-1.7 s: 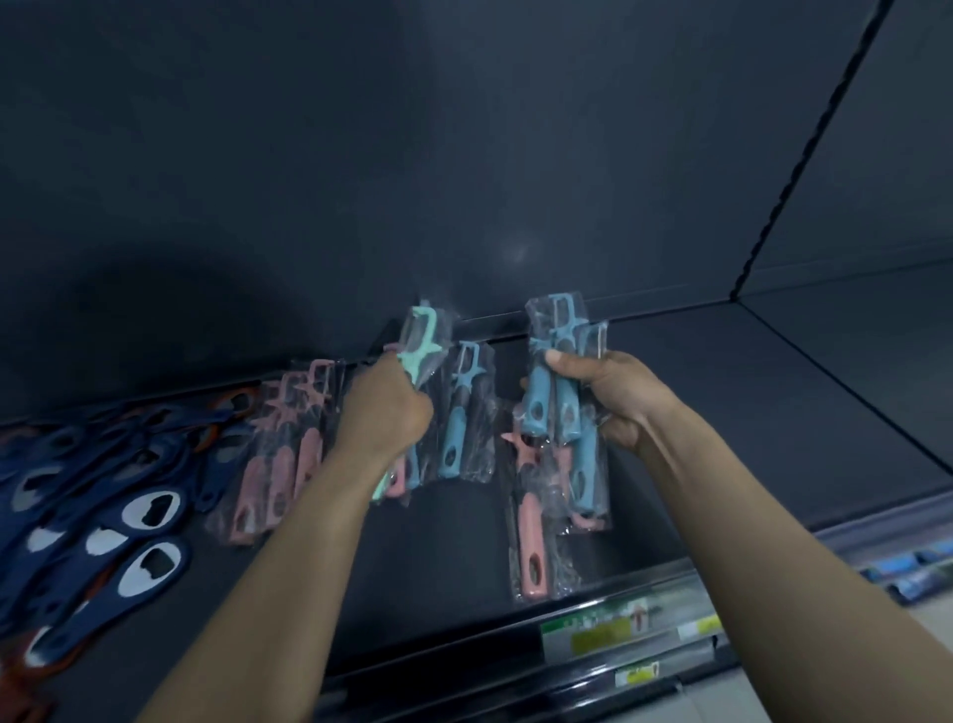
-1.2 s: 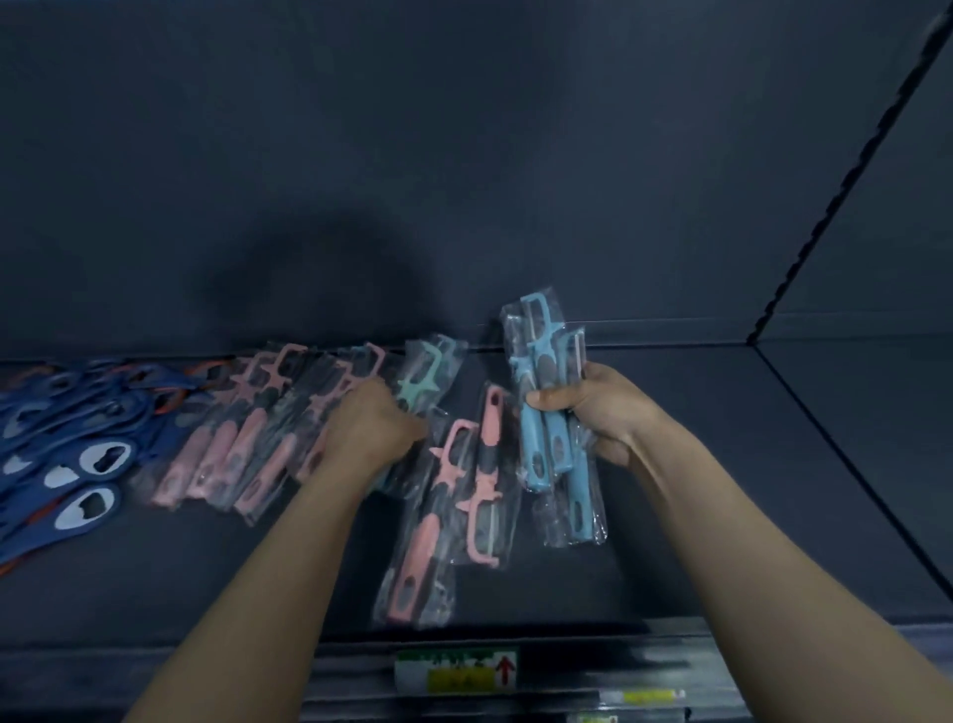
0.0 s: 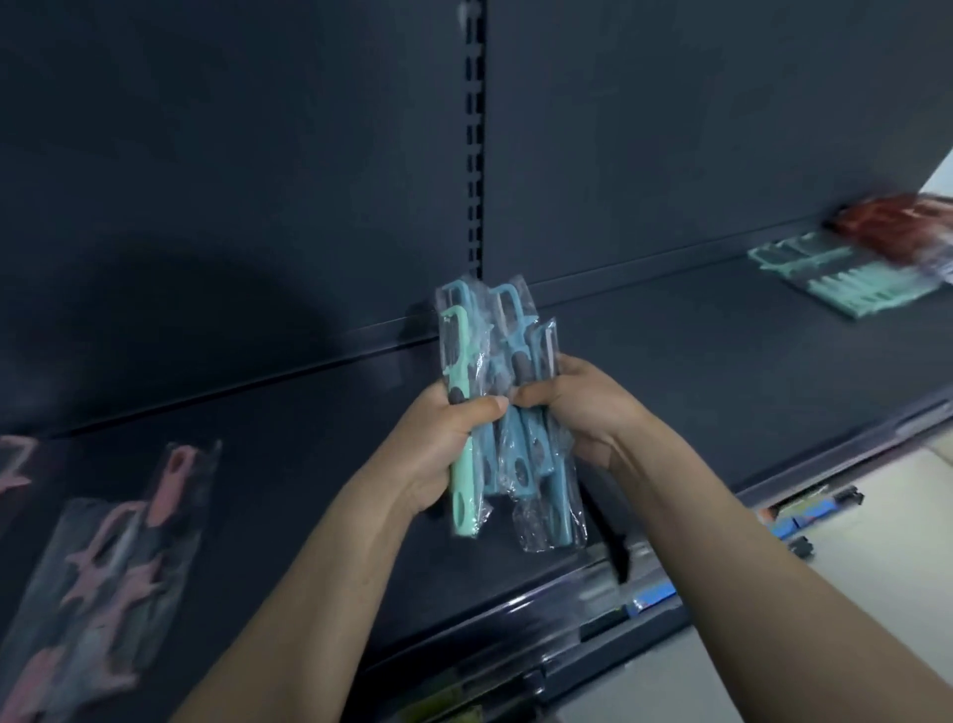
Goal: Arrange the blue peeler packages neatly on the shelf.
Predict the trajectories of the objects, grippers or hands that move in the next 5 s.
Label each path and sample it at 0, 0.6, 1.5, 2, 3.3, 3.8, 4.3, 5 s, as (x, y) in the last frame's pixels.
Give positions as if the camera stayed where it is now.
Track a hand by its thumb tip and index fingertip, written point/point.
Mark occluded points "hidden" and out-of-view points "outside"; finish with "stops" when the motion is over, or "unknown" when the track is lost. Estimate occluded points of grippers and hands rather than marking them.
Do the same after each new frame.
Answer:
mint green peeler package: (463, 422) (656, 356) (707, 328) (757, 323) (796, 315) (797, 316) (805, 287) (802, 280)
bunch of blue peeler packages: (527, 414) (682, 363) (725, 364) (771, 364) (732, 336) (708, 338) (706, 336) (719, 327)
left hand: (507, 407)/(508, 388) (687, 354)/(675, 335) (721, 336)/(700, 315) (752, 335)/(713, 306) (752, 337)/(688, 282) (722, 325)/(664, 292) (723, 324)/(664, 287) (734, 318)/(675, 279)
right hand: (510, 401)/(495, 377) (682, 332)/(667, 321) (713, 312)/(710, 306) (709, 298)/(704, 303) (748, 293)/(748, 281) (768, 328)/(754, 319) (795, 293)/(791, 281) (800, 282)/(779, 273)

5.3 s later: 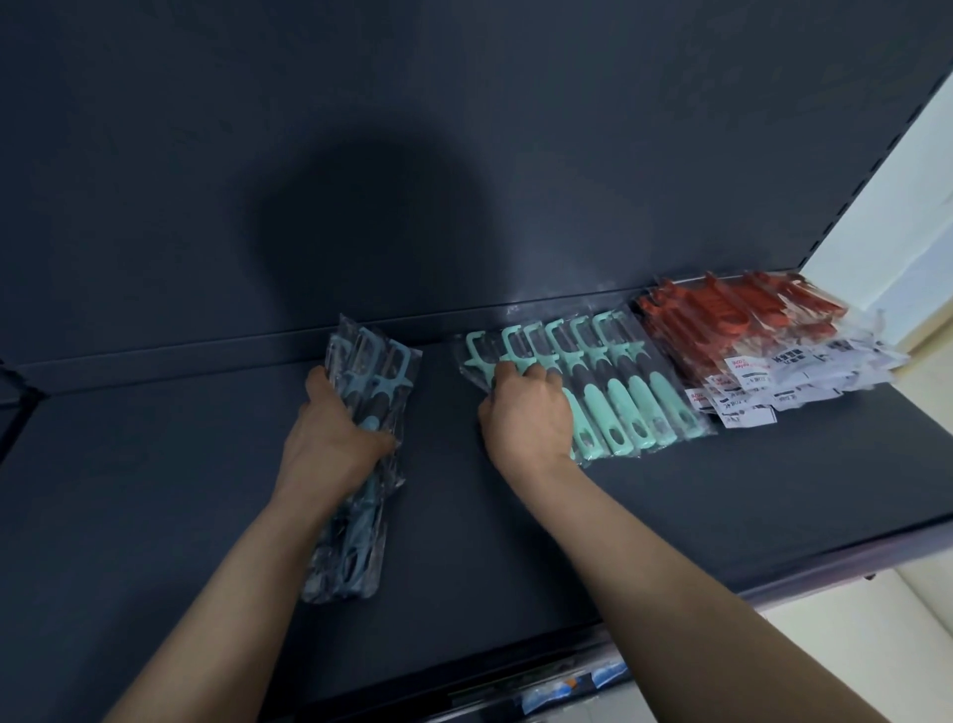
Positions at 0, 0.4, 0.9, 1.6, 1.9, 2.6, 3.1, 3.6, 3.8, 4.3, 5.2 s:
bunch of blue peeler packages: (362, 447) (362, 448) (333, 428) (327, 418) (323, 422) (322, 427) (329, 430) (264, 449) (240, 455) (299, 434) (316, 436)
blue peeler package: hidden hidden (387, 486) (404, 465) (396, 459) (473, 403) stops
blue peeler package: hidden hidden hidden hidden hidden hidden hidden (342, 426) (341, 425) (418, 409) (442, 413)
left hand: (389, 436)/(332, 368) (390, 434)/(334, 366) (361, 416)/(319, 383) (386, 428)/(287, 362) (371, 442)/(290, 362) (343, 445)/(284, 370) (349, 442)/(292, 378) (273, 434)/(255, 419) (252, 436)/(229, 419) (311, 417)/(288, 393) (333, 419)/(303, 391)
right hand: (500, 391)/(504, 375) (514, 391)/(514, 372) (395, 409)/(421, 405) (412, 446)/(417, 430) (419, 450)/(425, 434) (481, 411)/(480, 388) (478, 398)/(478, 383) (338, 450)/(353, 417) (336, 442)/(354, 413) (436, 432)/(415, 397) (449, 415)/(450, 410)

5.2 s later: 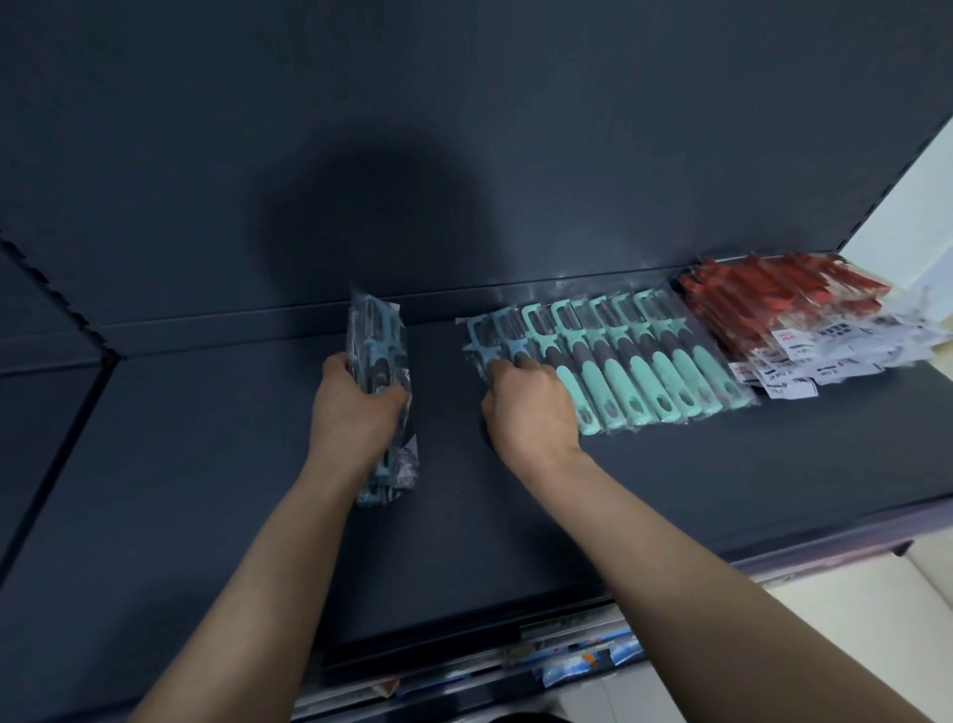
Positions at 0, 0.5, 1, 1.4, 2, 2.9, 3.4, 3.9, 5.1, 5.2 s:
bunch of blue peeler packages: (381, 397) (391, 397) (351, 387) (368, 389) (373, 386) (376, 391) (360, 388) (350, 401) (367, 396) (353, 394)
blue peeler package: hidden hidden (407, 392) (452, 377) (458, 388) (467, 383) stops
blue peeler package: hidden hidden hidden hidden hidden hidden (412, 383) (434, 388) (442, 389) (442, 390)
left hand: (396, 382)/(368, 355) (403, 386)/(385, 363) (382, 388)/(393, 367) (398, 378)/(386, 359) (395, 376)/(386, 354) (394, 386)/(395, 364) (385, 376)/(382, 358) (360, 383)/(369, 379) (375, 380)/(372, 386) (364, 380)/(357, 381)
right hand: (505, 381)/(504, 377) (478, 362)/(485, 353) (382, 407)/(402, 385) (448, 385)/(448, 348) (476, 373)/(474, 357) (468, 371)/(476, 365) (389, 387)/(403, 398) (453, 382)/(440, 356) (451, 362)/(456, 367) (456, 360)/(458, 365)

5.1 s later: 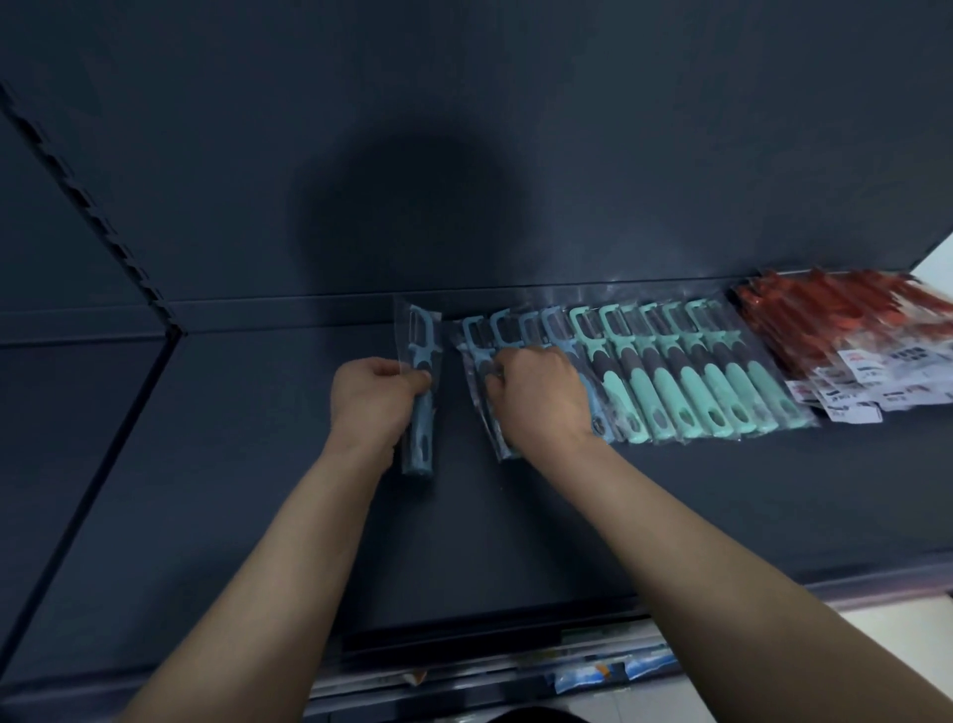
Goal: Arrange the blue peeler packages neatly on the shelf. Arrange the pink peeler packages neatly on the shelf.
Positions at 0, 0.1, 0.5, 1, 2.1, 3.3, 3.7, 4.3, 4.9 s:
bunch of blue peeler packages: (420, 388) (406, 385) (452, 383) (464, 387) (481, 394) (335, 468) hidden hidden hidden
left hand: (424, 372)/(422, 377) (414, 371)/(408, 372) (465, 364)/(451, 355) (452, 376)/(449, 353) (502, 404)/(498, 370) outside outside outside outside
right hand: (501, 360)/(504, 365) (506, 358)/(506, 364) (539, 354)/(534, 354) (561, 365)/(553, 376) (537, 397)/(520, 369) outside/(5, 488) outside outside outside

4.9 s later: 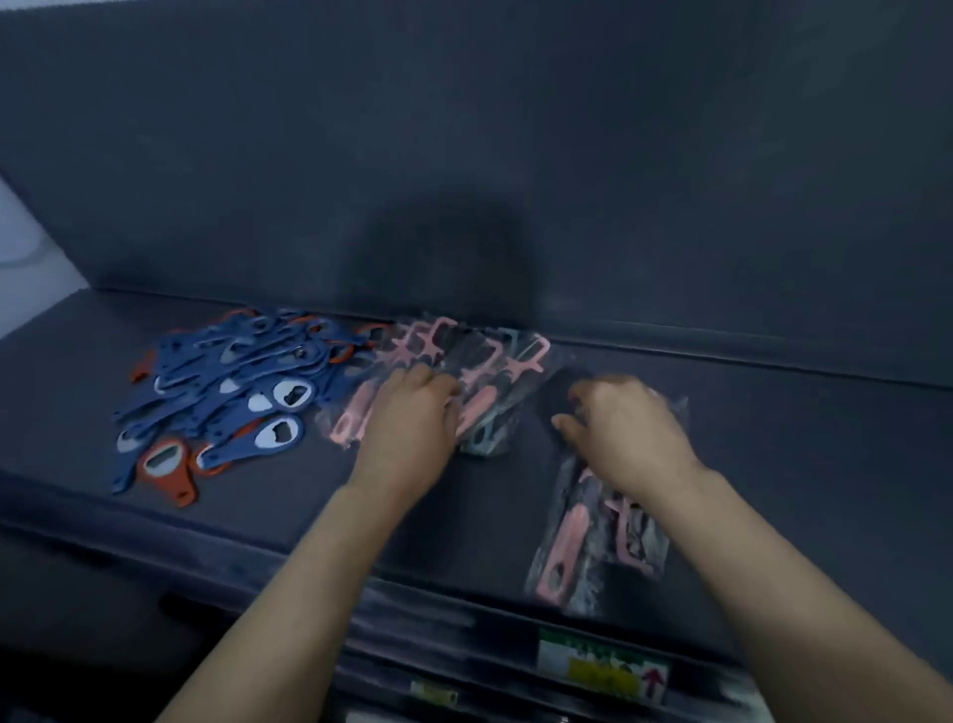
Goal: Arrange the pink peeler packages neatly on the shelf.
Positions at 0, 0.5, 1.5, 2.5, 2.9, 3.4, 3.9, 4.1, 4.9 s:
blue peeler package: (496, 402) (496, 402) (501, 391) (391, 379) (415, 386) (416, 368) (623, 410) (823, 461) outside
bunch of pink peeler packages: (417, 382) (428, 392) (422, 398) (416, 400) (438, 400) (439, 367) (650, 407) (853, 460) outside
pink peeler package: (576, 514) (578, 504) (608, 450) (474, 429) (474, 434) (487, 437) (755, 493) outside outside
pink peeler package: (640, 492) (637, 471) (606, 419) (475, 390) (486, 395) (508, 406) (772, 451) outside outside
left hand: (448, 398)/(452, 389) (494, 383)/(485, 399) (523, 408)/(479, 391) (379, 391)/(346, 387) (426, 417)/(395, 407) (424, 417)/(407, 388) (649, 463)/(648, 439) (869, 523)/(855, 491) outside
right hand: (555, 412)/(577, 407) (567, 462)/(625, 478) (577, 435)/(601, 390) (421, 386)/(476, 362) (442, 407)/(496, 374) (481, 428)/(511, 399) (714, 462)/(734, 427) outside outside

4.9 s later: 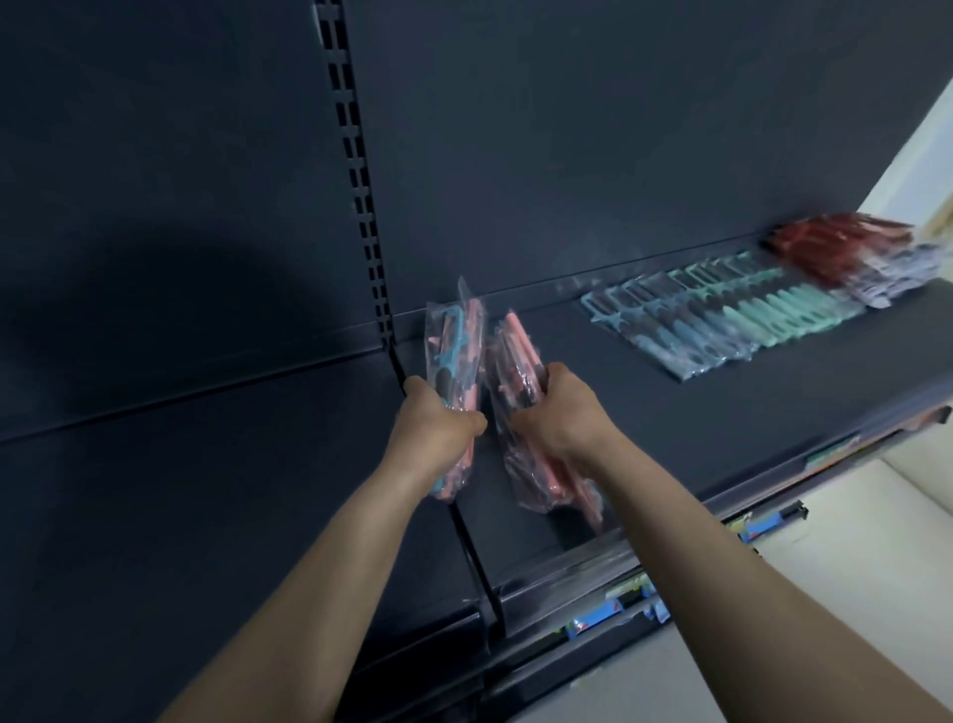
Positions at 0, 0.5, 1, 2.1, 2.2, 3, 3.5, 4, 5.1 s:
blue peeler package: (448, 391) (471, 390) (454, 404) (616, 344) (624, 344) stops
bunch of pink peeler packages: (465, 391) (480, 398) (476, 410) (509, 409) (509, 409) (494, 412) (478, 414) (451, 420) (458, 421)
pink peeler package: (533, 426) (573, 405) (582, 408) (645, 387) (645, 387) (645, 387) (606, 400) (538, 408) (541, 408)
pink peeler package: (543, 400) (559, 382) (564, 384) (609, 358) (609, 358) (609, 358) (590, 367) (568, 362) (572, 336)
left hand: (478, 416)/(436, 389) (507, 399)/(462, 393) (447, 403)/(464, 425) (572, 366)/(558, 361) (585, 368)/(565, 361) (550, 368)/(524, 348) (554, 395)/(443, 356) (489, 417)/(425, 361) (485, 389)/(446, 393)
right hand: (510, 417)/(530, 392) (517, 389)/(527, 393) (504, 373)/(519, 380) (621, 348)/(618, 328) (632, 346)/(626, 322) (582, 348)/(584, 343) (547, 394)/(560, 384) (550, 369)/(529, 361) (559, 337)/(530, 333)

